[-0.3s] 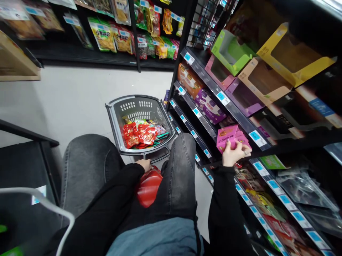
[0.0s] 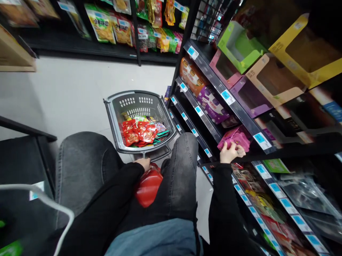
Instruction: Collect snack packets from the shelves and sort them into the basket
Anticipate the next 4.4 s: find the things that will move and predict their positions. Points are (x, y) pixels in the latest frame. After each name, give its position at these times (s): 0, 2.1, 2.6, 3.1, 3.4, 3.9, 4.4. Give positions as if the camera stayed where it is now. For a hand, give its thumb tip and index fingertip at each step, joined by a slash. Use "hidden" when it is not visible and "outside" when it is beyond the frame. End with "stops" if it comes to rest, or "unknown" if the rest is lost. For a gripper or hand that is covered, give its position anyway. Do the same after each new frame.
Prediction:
pink snack display box: (234, 141) hidden (224, 144) stops
pink snack packets: hidden (229, 138) (149, 142) (151, 142) (150, 137) (145, 139) (148, 140)
left hand: (151, 166)/(149, 162) (161, 157)/(160, 152) (152, 151)/(150, 148) (153, 149)/(151, 146) (149, 143)/(147, 137) (140, 137)/(148, 139) (152, 145)/(151, 147)
right hand: (226, 142)/(230, 142) (240, 137)/(239, 135) (149, 144)/(150, 139) (151, 146)/(154, 144) (149, 144)/(149, 143) (151, 142)/(153, 140) (152, 144)/(152, 143)

